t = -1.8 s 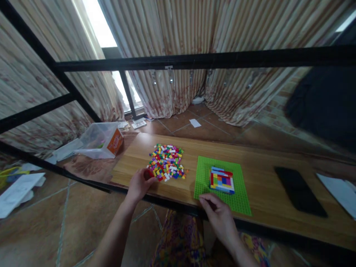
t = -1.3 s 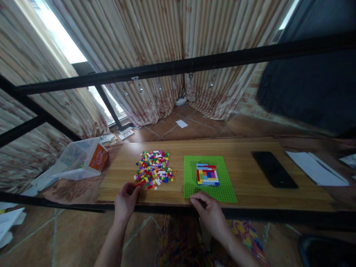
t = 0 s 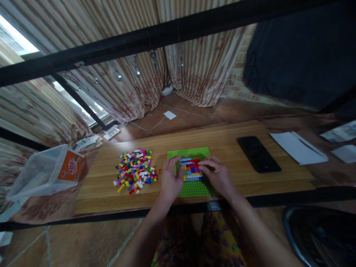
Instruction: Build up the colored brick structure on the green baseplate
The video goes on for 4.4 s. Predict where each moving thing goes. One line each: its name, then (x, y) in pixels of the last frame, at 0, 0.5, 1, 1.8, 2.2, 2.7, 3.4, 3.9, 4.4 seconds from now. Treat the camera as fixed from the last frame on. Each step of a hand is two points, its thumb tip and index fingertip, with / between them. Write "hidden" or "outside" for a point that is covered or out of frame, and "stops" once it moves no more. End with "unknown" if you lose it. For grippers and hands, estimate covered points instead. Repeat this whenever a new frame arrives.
left hand: (181, 167)/(182, 159) (187, 163)/(187, 157) (188, 163)/(188, 158) (188, 163)/(188, 159) (189, 162)/(188, 159) (187, 161)/(188, 159) (187, 162)/(186, 157) (155, 209)/(155, 199) (118, 202)/(118, 193)

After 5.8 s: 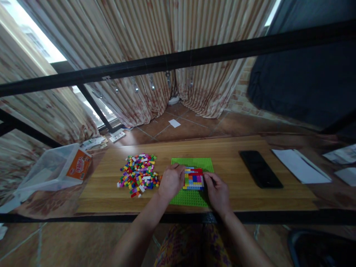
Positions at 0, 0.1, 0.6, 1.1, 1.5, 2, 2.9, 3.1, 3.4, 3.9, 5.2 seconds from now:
long white brick: hidden hidden hidden hidden hidden hidden hidden hidden hidden (164, 177) (196, 168)
left hand: (184, 171)/(186, 172) (184, 170)/(186, 173) (186, 170)/(185, 173) (185, 170)/(184, 171) (189, 171)/(185, 170) (186, 171)/(184, 170) (144, 194)/(142, 188) (144, 191)/(142, 187) (141, 187)/(142, 184) (157, 173)/(162, 180) (193, 164)/(195, 160)
right hand: (206, 176)/(202, 175) (206, 176)/(202, 176) (206, 176)/(202, 176) (207, 176)/(202, 175) (206, 177)/(202, 176) (206, 177)/(203, 176) (205, 179)/(205, 177) (205, 179)/(205, 176) (205, 178)/(203, 177) (206, 177)/(203, 172) (200, 167)/(196, 169)

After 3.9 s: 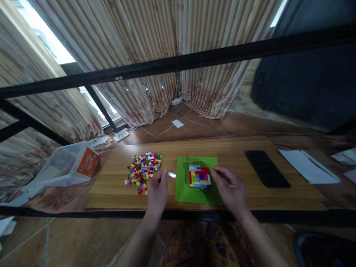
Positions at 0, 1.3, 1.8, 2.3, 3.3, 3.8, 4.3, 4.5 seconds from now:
long white brick: (172, 175) (202, 167) stops
yellow brick: hidden hidden hidden hidden hidden hidden (179, 161) (200, 167)
left hand: (166, 171)/(169, 178) (199, 163)/(200, 159) (202, 166)/(203, 161) (201, 167)/(203, 163) (157, 164)/(161, 162) (158, 163)/(159, 163) (177, 162)/(179, 163) (198, 169)/(202, 169)
right hand: (213, 175)/(210, 171) (206, 166)/(202, 168) (206, 165)/(204, 169) (208, 166)/(206, 169) (212, 168)/(209, 169) stops

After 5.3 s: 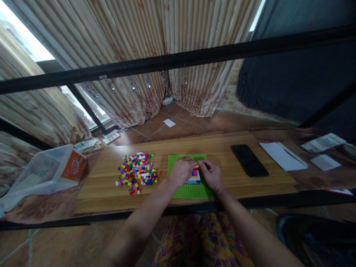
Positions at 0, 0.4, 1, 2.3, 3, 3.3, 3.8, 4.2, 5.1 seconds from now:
long pale pinkish-white brick: hidden hidden hidden hidden hidden hidden (170, 172) (183, 168) (184, 165)
left hand: (196, 165)/(195, 172) (194, 167)/(195, 170) (198, 177)/(195, 167) (168, 196)/(166, 182) (145, 180)/(148, 175) (143, 179)/(147, 177) (169, 174)/(173, 173) (182, 169)/(186, 169) (183, 164)/(182, 162)
right hand: (200, 162)/(197, 166) (198, 164)/(197, 166) (196, 164)/(197, 166) (198, 184)/(201, 174) (198, 185)/(201, 174) (198, 184)/(201, 173) stops

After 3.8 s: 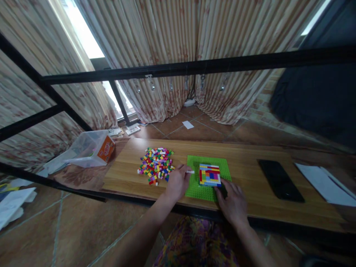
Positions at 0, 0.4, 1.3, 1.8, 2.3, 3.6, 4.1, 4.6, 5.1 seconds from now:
long pale pinkish-white brick: (190, 171) (204, 170) stops
left hand: (189, 172)/(193, 173) (202, 171)/(206, 172) (203, 166)/(202, 164) (204, 167)/(203, 168) (197, 172)/(195, 167) (156, 184)/(157, 181) (154, 177)/(156, 173) (152, 148)/(153, 145) (154, 150)/(156, 152)

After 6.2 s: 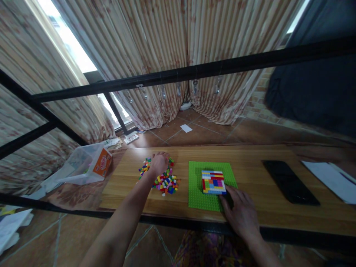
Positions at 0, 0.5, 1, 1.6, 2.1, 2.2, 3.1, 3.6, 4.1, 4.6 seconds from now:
small red brick: hidden hidden hidden (188, 177) (200, 182) (199, 182) (204, 182) hidden hidden hidden
left hand: (167, 160)/(170, 156) (166, 172)/(174, 170) (174, 173)/(175, 173) (189, 177)/(193, 179) (202, 182)/(205, 180) (200, 181)/(205, 180) (206, 180)/(209, 181) (207, 181)/(209, 184) (208, 187)/(209, 181) (181, 194)/(185, 189)

